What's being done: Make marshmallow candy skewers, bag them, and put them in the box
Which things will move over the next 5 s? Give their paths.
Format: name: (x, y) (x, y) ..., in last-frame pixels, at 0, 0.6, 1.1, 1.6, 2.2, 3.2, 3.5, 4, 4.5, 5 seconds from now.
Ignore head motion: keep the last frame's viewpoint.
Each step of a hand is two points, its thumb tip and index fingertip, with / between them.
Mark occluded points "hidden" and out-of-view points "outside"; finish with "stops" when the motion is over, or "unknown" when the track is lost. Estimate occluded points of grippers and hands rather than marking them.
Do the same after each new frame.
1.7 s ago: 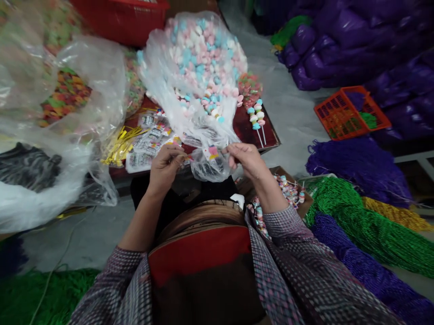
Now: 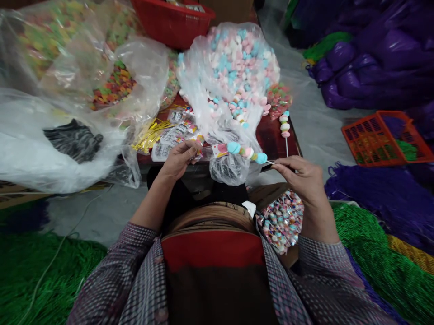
marshmallow skewer with blue ends: (248, 153) (253, 161) (250, 162) (248, 162) (242, 157) (223, 153) (211, 151) (203, 146) stops
clear printed candy wrapper: (209, 148) (214, 157) (212, 159) (212, 158) (214, 153) (191, 135) (185, 120) (183, 110) (181, 112) (178, 123)
left hand: (197, 149)/(197, 150) (201, 153)/(200, 155) (199, 152)/(199, 153) (200, 150)/(199, 151) (204, 149)/(199, 151) (156, 110)/(196, 108) (183, 110)/(200, 105) (204, 131)/(209, 126) (204, 122)/(210, 139) (191, 118)/(198, 115)
right hand: (271, 164)/(270, 165) (275, 166)/(274, 168) (276, 168)/(273, 169) (275, 167)/(273, 168) (271, 167)/(268, 169) (244, 171)/(244, 175) (231, 172)/(231, 174) (219, 173)/(214, 176) (217, 172)/(215, 176) (222, 170)/(218, 170)

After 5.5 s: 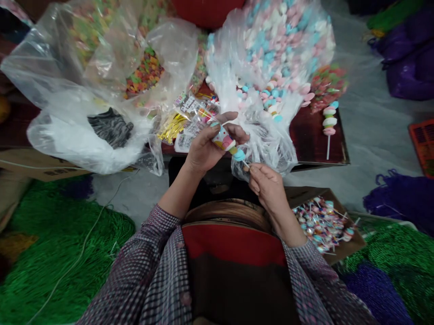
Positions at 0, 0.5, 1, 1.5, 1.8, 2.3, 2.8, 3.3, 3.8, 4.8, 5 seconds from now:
marshmallow skewer with blue ends: (229, 143) (227, 141) (228, 142) (227, 143) (227, 144) (223, 139) (220, 126) (227, 123) (218, 123) (253, 148) (247, 139)
clear printed candy wrapper: (209, 121) (200, 111) (207, 114) (201, 113) (206, 119) (213, 124) (216, 122) (224, 122) (218, 123) (253, 148) (248, 138)
left hand: (220, 115)/(240, 117) (211, 107)/(222, 106) (223, 112)/(230, 119) (217, 109)/(223, 102) (223, 114)/(226, 120) (239, 127)/(234, 141) (248, 145)/(248, 151) (248, 153)/(233, 163) (238, 128)/(242, 124) (254, 174)/(246, 185) (239, 154)/(236, 158)
right hand: (250, 166)/(245, 170) (242, 167)/(239, 168) (245, 168)/(239, 165) (242, 165)/(239, 165) (243, 166)/(239, 166) (240, 165)/(236, 166) (241, 162)/(234, 165) (244, 159)/(237, 165) (240, 162)/(234, 168) (244, 155)/(237, 144) (232, 144)/(237, 135)

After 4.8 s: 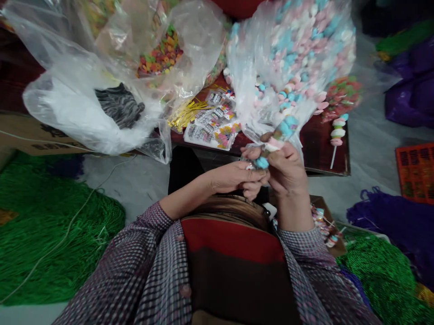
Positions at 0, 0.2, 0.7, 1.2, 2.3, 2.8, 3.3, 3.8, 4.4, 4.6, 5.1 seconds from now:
marshmallow skewer with blue ends: (275, 144) (265, 136) (249, 123) (170, 103) (180, 103) (204, 97) (207, 99) (202, 98) (223, 105) (232, 112) (235, 112)
clear printed candy wrapper: (275, 144) (267, 135) (249, 122) (170, 101) (180, 101) (204, 97) (206, 98) (202, 97) (223, 103) (232, 111) (235, 110)
gold twist tie: hidden hidden hidden (197, 107) (210, 99) (206, 114) (201, 121) (203, 122) (214, 126) (217, 129) (225, 130)
left hand: (274, 170)/(258, 182) (255, 150)/(246, 155) (237, 143)/(229, 151) (178, 117)/(181, 130) (187, 115)/(189, 130) (206, 111)/(203, 125) (199, 107)/(204, 127) unknown
right hand: (267, 151)/(254, 140) (252, 139)/(255, 131) (234, 119)/(239, 121) (202, 109)/(200, 111) (211, 108)/(215, 106) (210, 114)/(216, 121) (213, 123)/(212, 127) (205, 123)/(206, 125) (217, 127)/(220, 133) (217, 132)/(226, 137) (224, 129)/(229, 136)

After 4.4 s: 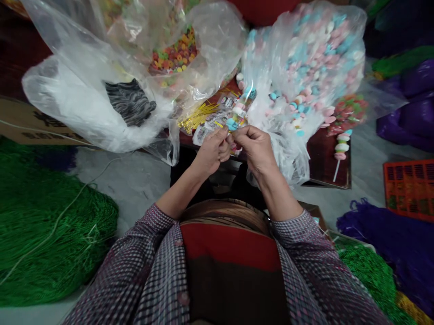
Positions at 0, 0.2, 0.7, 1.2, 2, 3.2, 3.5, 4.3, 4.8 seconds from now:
marshmallow skewer with blue ends: (240, 111) (249, 120) (251, 119) (249, 113) (254, 127) (290, 136) (297, 142) (341, 250) hidden
clear printed candy wrapper: (241, 109) (250, 118) (252, 117) (250, 111) (256, 124) (290, 134) (297, 138) (341, 250) hidden
gold twist tie: (228, 132) (231, 135) (238, 137) (235, 133) hidden hidden (305, 172) hidden hidden
left hand: (228, 120)/(228, 141) (234, 129)/(232, 150) (236, 129)/(237, 148) (236, 124)/(229, 142) (257, 111)/(262, 122) (304, 137)/(279, 160) (309, 159)/(298, 140) (298, 163)/(295, 141) (253, 147)/(257, 145)
right hand: (231, 133)/(233, 139) (231, 138)/(239, 144) (237, 135)/(241, 143) (238, 135)/(236, 139) (255, 141)/(252, 150) (297, 150)/(287, 153) (308, 170)/(301, 173) (327, 245)/(324, 246) (334, 182)/(327, 176)

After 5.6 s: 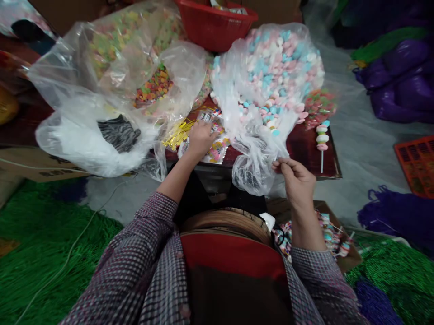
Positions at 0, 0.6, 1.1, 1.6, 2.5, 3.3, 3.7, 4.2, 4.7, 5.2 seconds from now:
marshmallow skewer with pink base: (322, 138) (322, 138) (322, 138) (322, 138) (322, 138) (322, 138) (322, 136) (313, 146) (273, 157) (275, 161)
clear printed candy wrapper: (212, 126) (212, 125) (220, 122) (239, 146) (243, 155) (248, 147) (238, 142) (232, 143) (231, 146) (239, 153)
pink marshmallow piece: hidden hidden hidden hidden hidden hidden hidden (307, 133) (254, 149) (258, 155)
left hand: (215, 130)/(213, 131) (209, 124)/(209, 126) (209, 129)/(210, 133) (235, 145)/(228, 147) (236, 144)/(225, 157) (243, 141)/(228, 151) (232, 134)/(226, 148) (218, 130)/(219, 153) (222, 130)/(224, 151) (229, 142)/(226, 153)
right hand: (282, 162)/(279, 158) (279, 164)/(276, 161) (247, 134)/(244, 133) (245, 135)/(250, 147) (261, 148)/(260, 166) (297, 143)/(284, 158) (326, 159)/(320, 159) (316, 168)/(315, 169) (301, 174)/(297, 176) (304, 176)/(301, 176)

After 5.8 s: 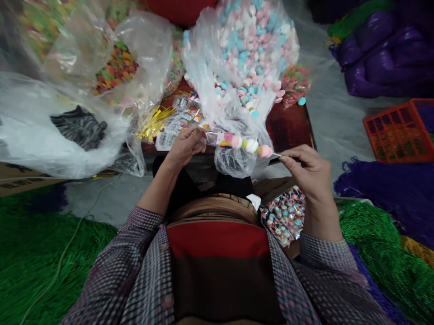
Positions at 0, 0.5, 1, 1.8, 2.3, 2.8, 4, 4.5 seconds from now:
marshmallow skewer with pink base: (251, 146) (249, 146) (243, 153) (239, 148) (245, 141) (255, 133) (243, 123) (243, 123)
clear printed candy wrapper: (214, 138) (216, 141) (214, 144) (211, 139) (209, 135) (209, 134) (217, 145) (192, 136)
pink marshmallow piece: (235, 141) (231, 142) (227, 148) (224, 142) (222, 135) (222, 136) (226, 145) (223, 145)
left hand: (206, 122)/(203, 138) (206, 132)/(205, 139) (208, 130)/(201, 141) (202, 119)/(195, 135) (199, 120)/(193, 133) (197, 120)/(192, 133) (212, 136)/(209, 149) (189, 122)/(191, 129)
right hand: (278, 156)/(277, 157) (276, 155)/(278, 155) (276, 154)/(274, 156) (263, 158)/(264, 159) (269, 152)/(269, 155) (274, 146)/(272, 150) (227, 137)/(236, 157) (257, 122)/(255, 127)

